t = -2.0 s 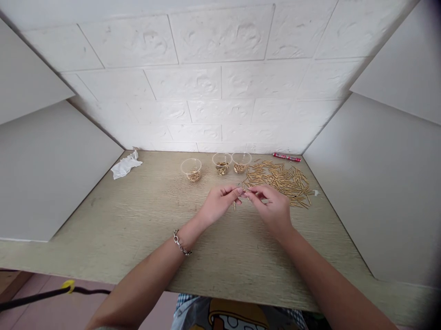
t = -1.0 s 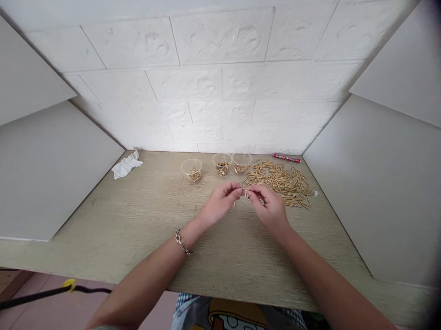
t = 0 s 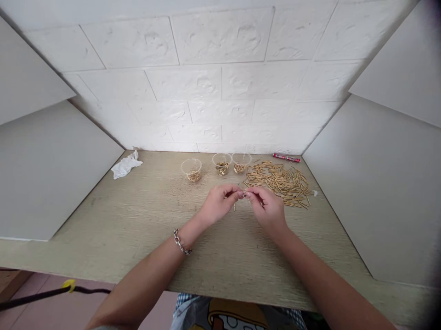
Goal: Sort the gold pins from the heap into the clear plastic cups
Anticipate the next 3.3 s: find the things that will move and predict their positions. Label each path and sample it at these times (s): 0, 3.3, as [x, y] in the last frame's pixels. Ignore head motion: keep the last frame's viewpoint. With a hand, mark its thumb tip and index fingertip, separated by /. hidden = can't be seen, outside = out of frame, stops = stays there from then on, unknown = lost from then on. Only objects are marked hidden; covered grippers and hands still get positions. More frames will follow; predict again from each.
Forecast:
small gold pin: [244, 193] [260, 175]
left hand: [244, 193]/[244, 197] [232, 184]/[232, 193]
right hand: [249, 194]/[244, 194] [259, 162]/[251, 173]

